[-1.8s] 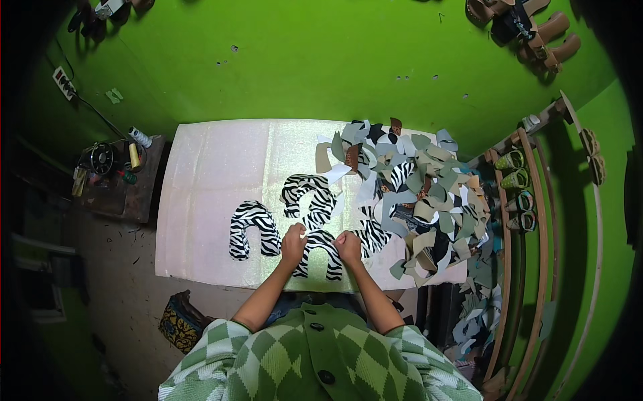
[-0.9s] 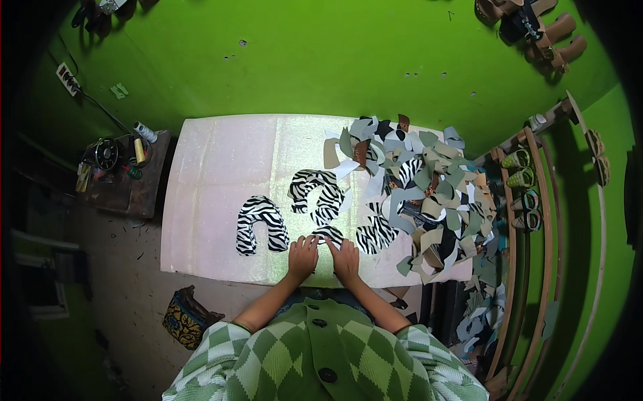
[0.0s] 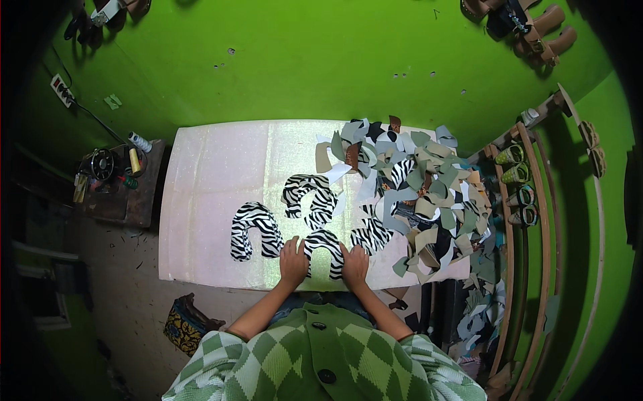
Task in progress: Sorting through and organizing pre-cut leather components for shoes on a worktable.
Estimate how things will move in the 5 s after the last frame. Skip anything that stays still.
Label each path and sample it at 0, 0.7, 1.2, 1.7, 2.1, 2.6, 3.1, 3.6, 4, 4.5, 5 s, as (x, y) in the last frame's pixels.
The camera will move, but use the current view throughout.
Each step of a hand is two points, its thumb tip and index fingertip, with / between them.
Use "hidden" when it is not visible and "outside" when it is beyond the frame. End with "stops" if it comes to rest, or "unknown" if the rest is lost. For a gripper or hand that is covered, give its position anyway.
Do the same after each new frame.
zebra-print U-shaped piece: (323, 241) (325, 240) (319, 243) (273, 226) (246, 218) (241, 216) (244, 211) (256, 218) stops
zebra-print U-shaped piece: hidden hidden hidden hidden hidden (310, 184) (310, 184) (310, 184) (310, 183) (304, 187) (329, 243)
left hand: (305, 257)/(304, 240) (310, 257)/(303, 239) (311, 252)/(303, 243) (265, 226)/(265, 225) (242, 219)/(240, 217) (252, 231)/(247, 212) (261, 241)/(253, 219) (273, 190)/(268, 185) (295, 187)/(288, 185) (291, 205)/(290, 191) (312, 263)/(313, 242)
right hand: (350, 256)/(342, 243) (347, 256)/(342, 242) (335, 245)/(341, 240) (300, 229)/(299, 232) (275, 216)/(277, 218) (269, 226)/(265, 210) (268, 233)/(263, 215) (320, 202)/(330, 191) (320, 204)/(331, 186) (316, 203)/(318, 183) (342, 257)/(344, 253)

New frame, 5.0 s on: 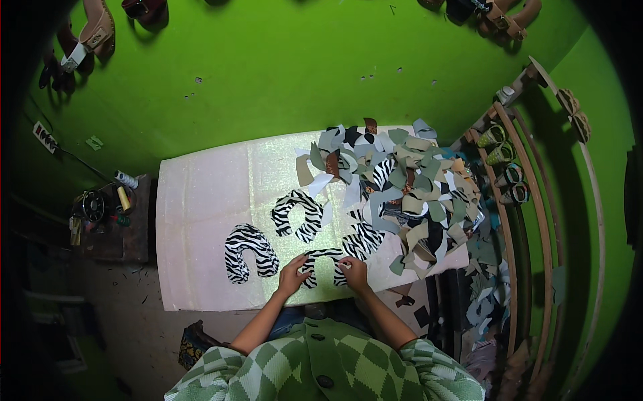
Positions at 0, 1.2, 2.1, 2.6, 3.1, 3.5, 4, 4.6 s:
small zebra-print strip: (362, 244) (355, 240) (324, 247) stops
left hand: (310, 276)/(308, 256) (311, 267)/(309, 259) (311, 249)/(309, 247) (310, 251)/(307, 250) unknown
right hand: (339, 266)/(340, 261) (349, 253)/(354, 248) (334, 247)/(337, 243) (335, 249)/(338, 247) (336, 251)/(340, 246) (337, 251)/(339, 246) (334, 263)/(327, 250) (343, 264)/(333, 252)

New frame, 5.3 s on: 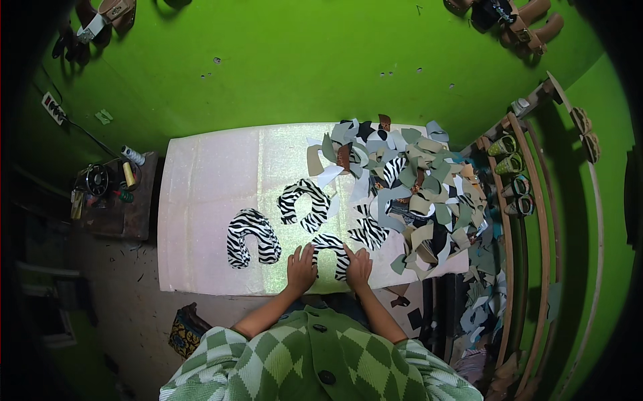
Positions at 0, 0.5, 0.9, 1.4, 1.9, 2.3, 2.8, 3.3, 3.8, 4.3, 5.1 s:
zebra-print U-shaped piece: (330, 244) (328, 241) (316, 242) (260, 228) (255, 223) (252, 222) (256, 224) (250, 224) stops
small zebra-print strip: (330, 241) (328, 238) (316, 239) (259, 225) (254, 221) hidden hidden hidden hidden hidden hidden
zebra-print U-shaped piece: hidden hidden hidden (300, 189) (300, 189) (300, 189) (300, 189) (305, 188) (322, 228) (333, 249) (337, 249)
small zebra-print strip: hidden hidden hidden hidden hidden hidden hidden hidden (372, 235) (369, 233) (340, 238)
left hand: (315, 266)/(313, 247) (315, 252)/(307, 239) (303, 243)/(299, 242) (244, 228)/(242, 226) (240, 228)/(235, 225) (248, 238)/(240, 220) (253, 239)/(240, 220) (294, 216)/(280, 206) (305, 245)/(298, 247) (318, 273)/(308, 269) (325, 241)/(324, 238)
right hand: (355, 259)/(347, 246) (341, 247)/(351, 241) (332, 241)/(332, 243) (274, 228)/(277, 227) (269, 227)/(272, 221) (260, 241)/(256, 222) (273, 236)/(272, 214) (317, 218)/(326, 207) (339, 252)/(344, 245) (372, 241)/(382, 233) (350, 243)/(353, 237)

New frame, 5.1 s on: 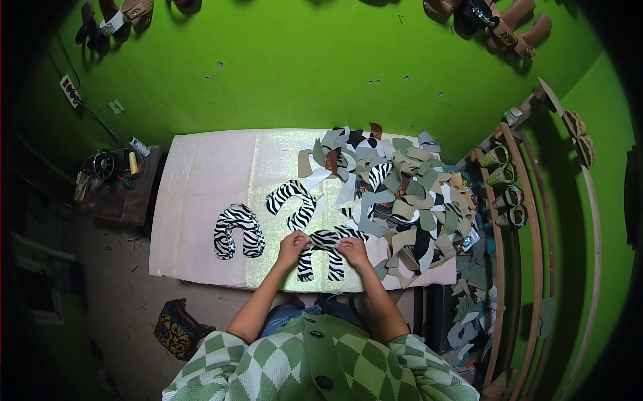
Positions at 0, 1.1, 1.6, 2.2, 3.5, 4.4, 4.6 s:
left hand: (308, 240)/(308, 238) (305, 245)/(302, 244) (305, 245)/(302, 243) (310, 264)/(309, 247) (314, 263)/(311, 246) (296, 247)/(297, 247) (294, 242)/(300, 246)
right hand: (335, 246)/(339, 241) (332, 245)/(336, 243) (332, 246)/(338, 244) (329, 260)/(320, 246) (339, 262)/(332, 249) (325, 247)/(328, 252) (331, 246)/(334, 248)

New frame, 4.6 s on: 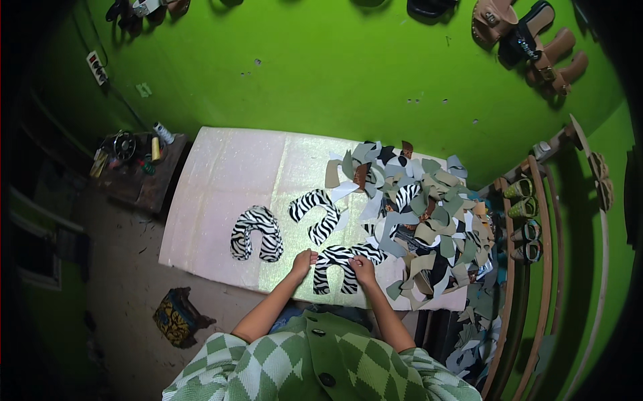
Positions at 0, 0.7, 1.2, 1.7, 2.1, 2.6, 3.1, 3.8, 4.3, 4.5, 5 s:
zebra-print U-shaped piece: (336, 256) (330, 255) (329, 254) (329, 253) (315, 248) (268, 227) (263, 219) (263, 218) (266, 220) (265, 219) (261, 220)
small zebra-print strip: (336, 253) (331, 252) (328, 251) (330, 250) (315, 245) (267, 224) (260, 216) hidden hidden hidden hidden
left hand: (311, 250)/(316, 254) (316, 252)/(315, 250) (319, 253)/(316, 252) (319, 251)/(316, 251) (306, 244)/(303, 243) (255, 225)/(249, 221) (250, 219)/(244, 215) (258, 239)/(256, 219) (260, 243)/(258, 223) (259, 240)/(258, 221) (286, 218)/(285, 208)
right hand: (348, 259)/(351, 261) (345, 260)/(347, 261) (339, 258)/(340, 258) (328, 256)/(328, 253) (319, 248)/(320, 250) (276, 228)/(276, 233) (272, 220)/(276, 216) (267, 237)/(263, 220) (270, 241)/(265, 224) (268, 239)/(264, 221) (323, 235)/(339, 227)

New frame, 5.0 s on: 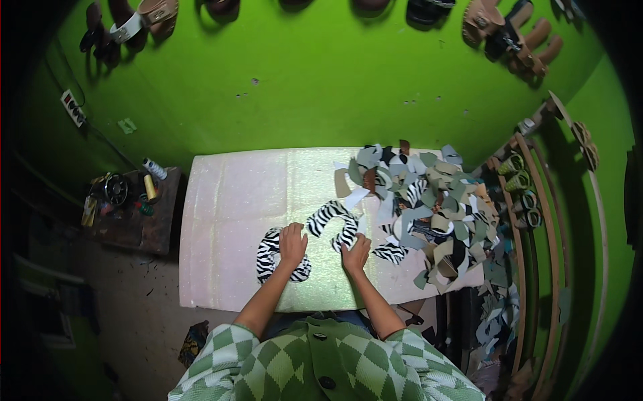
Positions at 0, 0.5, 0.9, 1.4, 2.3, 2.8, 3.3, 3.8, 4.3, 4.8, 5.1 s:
zebra-print U-shaped piece: (335, 210) (335, 223) (355, 266) (360, 263) stops
small zebra-print strip: (390, 254) (390, 254) (390, 254) (382, 252) (363, 254) stops
left hand: (304, 236)/(301, 227) (316, 238)/(312, 236) (329, 283)/(324, 284) (334, 276)/(328, 272) (348, 256)/(342, 256) (344, 257)/(341, 255) (343, 258)/(340, 256) (343, 259)/(340, 257) (343, 270)/(344, 262) (349, 282)/(351, 262) (349, 282)/(350, 262)
right hand: (342, 245)/(355, 234) (346, 252)/(353, 244) (373, 284)/(377, 275) (387, 258)/(396, 250) (367, 259)/(371, 256) (367, 261)/(372, 262) (366, 262)/(372, 262) (366, 263)/(372, 262) (364, 270)/(363, 261) (359, 276)/(360, 261) (357, 278)/(357, 263)

